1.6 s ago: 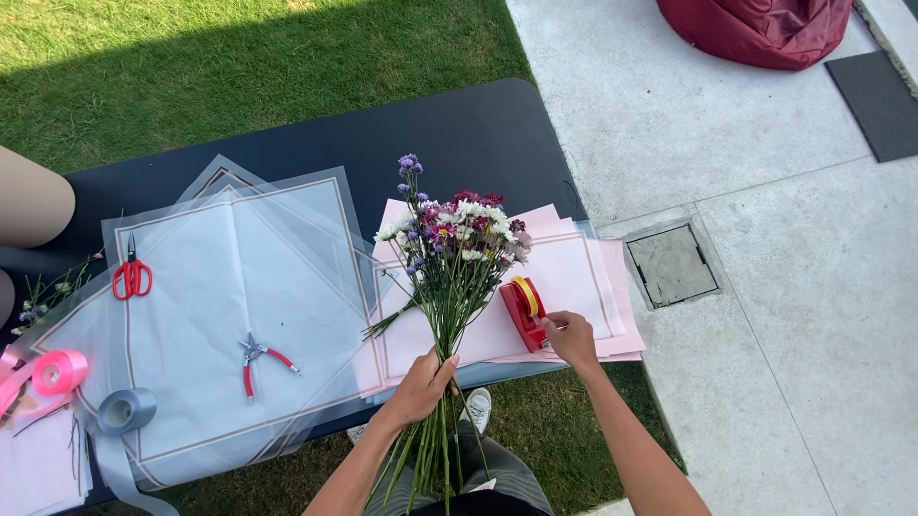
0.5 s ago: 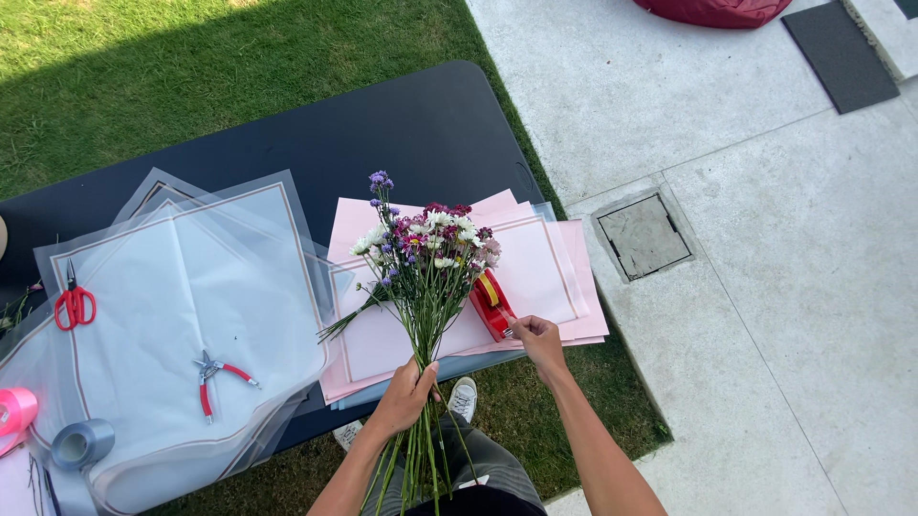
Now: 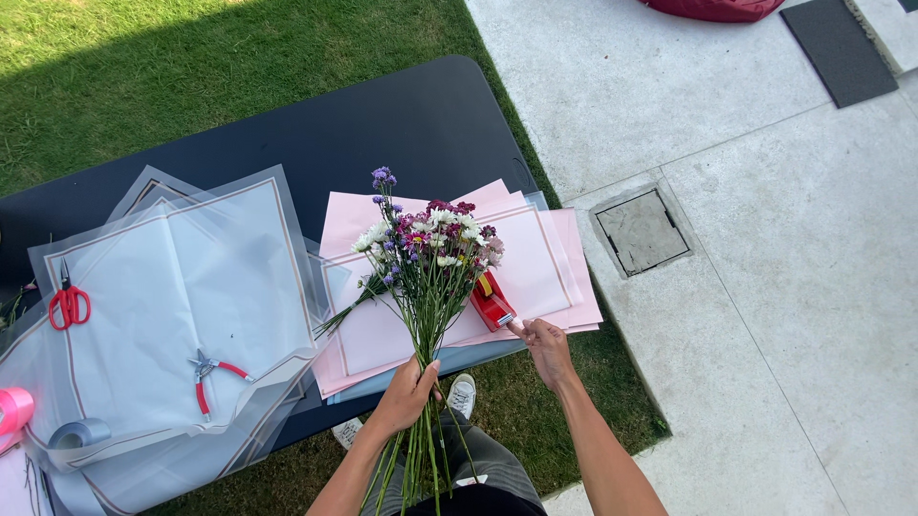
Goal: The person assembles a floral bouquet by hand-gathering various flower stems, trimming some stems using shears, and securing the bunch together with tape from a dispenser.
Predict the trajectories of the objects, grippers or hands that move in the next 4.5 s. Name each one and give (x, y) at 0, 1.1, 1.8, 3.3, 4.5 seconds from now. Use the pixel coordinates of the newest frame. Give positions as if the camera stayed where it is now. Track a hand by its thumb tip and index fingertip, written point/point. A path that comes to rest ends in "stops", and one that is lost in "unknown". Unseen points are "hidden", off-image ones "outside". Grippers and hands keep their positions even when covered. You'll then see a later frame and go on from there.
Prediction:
bouquet of mixed flowers: (426, 298) (433, 302) (438, 299) (461, 290) (459, 287)
left hand: (439, 364)/(434, 381) (446, 368)/(440, 383) (449, 364)/(451, 370) (470, 362)/(477, 352) (464, 358)/(455, 357)
right hand: (522, 324)/(533, 340) (508, 327)/(506, 329) (483, 348)/(483, 356) (467, 351)/(474, 356) (455, 358)/(453, 353)

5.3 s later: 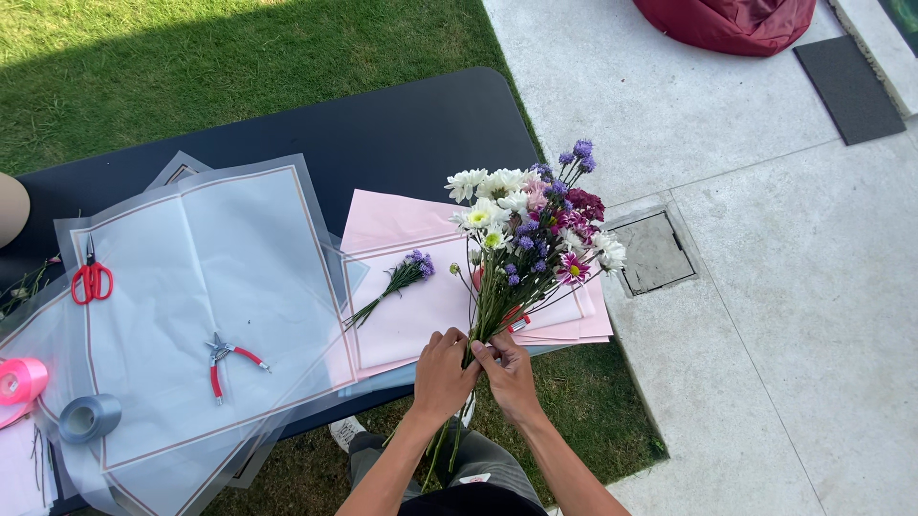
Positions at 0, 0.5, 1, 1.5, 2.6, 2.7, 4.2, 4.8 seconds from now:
bouquet of mixed flowers: (506, 284) (496, 281) (487, 282) (478, 276) (503, 280) (497, 276) (477, 261) (459, 263)
left hand: (481, 352)/(468, 355) (485, 348)/(486, 357) (494, 357)/(490, 400) (488, 352)/(502, 357) (506, 363)/(501, 400) (504, 363)/(500, 400) (466, 347)/(469, 339) (468, 336)/(464, 336)
right hand: (473, 343)/(482, 364) (473, 343)/(471, 347) (489, 342)/(487, 336) (494, 331)/(491, 334) (482, 344)/(479, 328) (489, 337)/(470, 311) (457, 323)/(456, 320) (443, 332)/(435, 325)

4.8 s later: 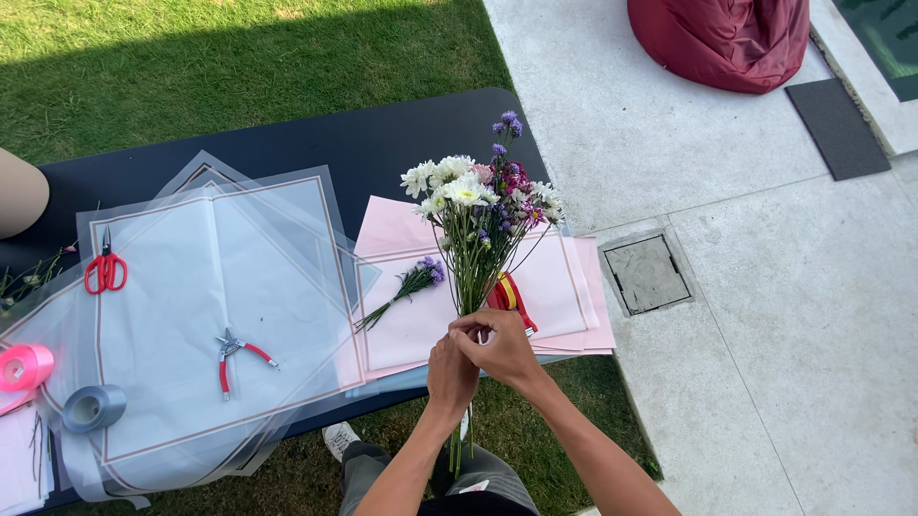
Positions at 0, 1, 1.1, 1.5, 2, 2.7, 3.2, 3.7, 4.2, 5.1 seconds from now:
bouquet of mixed flowers: (470, 269) (490, 274) (488, 274) (482, 269) (467, 275) (480, 273) (469, 257) (471, 250) (467, 244) (467, 241)
left hand: (476, 341)/(473, 341) (489, 337)/(486, 356) (492, 338)/(488, 355) (489, 337)/(502, 350) (472, 339)/(481, 359) (494, 320)/(505, 318) (487, 305)/(497, 311) (493, 293)/(500, 314) (491, 288)/(494, 301) (490, 289)/(494, 311)
right hand: (457, 334)/(449, 326) (493, 334)/(487, 331) (489, 337)/(490, 336) (485, 328)/(502, 318) (543, 316)/(543, 308) (514, 311)/(513, 315) (512, 310)/(511, 313) (526, 324)/(522, 324) (529, 339)/(526, 340) (553, 381)/(554, 382)

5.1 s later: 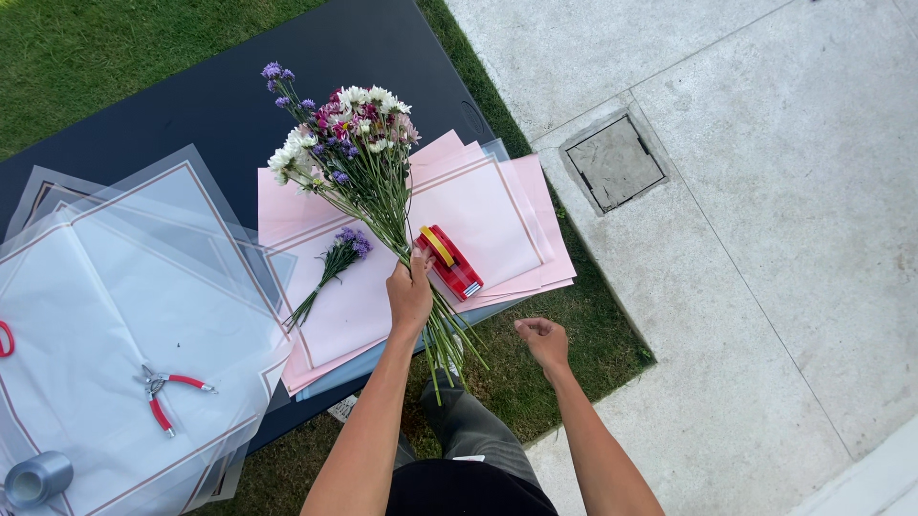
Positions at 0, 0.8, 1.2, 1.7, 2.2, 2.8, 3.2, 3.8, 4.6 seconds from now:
bouquet of mixed flowers: (379, 201) (380, 198) (380, 200) (382, 199) (383, 200) (347, 240) (314, 250) (274, 252) (252, 256)
left hand: (418, 251)/(433, 270) (415, 256)/(427, 277) (415, 254)/(428, 277) (419, 251)/(431, 274) (419, 248)/(431, 271) (381, 296)/(390, 281) (349, 316)/(367, 302) (314, 327)/(342, 320) (278, 322)/(324, 339)
right hand: (517, 322)/(520, 322) (482, 309)/(479, 310) (475, 298)/(478, 306) (485, 308)/(486, 312) (482, 306)/(485, 312) (365, 299)/(362, 304) (333, 313)/(346, 309) (298, 320)/(319, 313) (322, 318)/(322, 312)

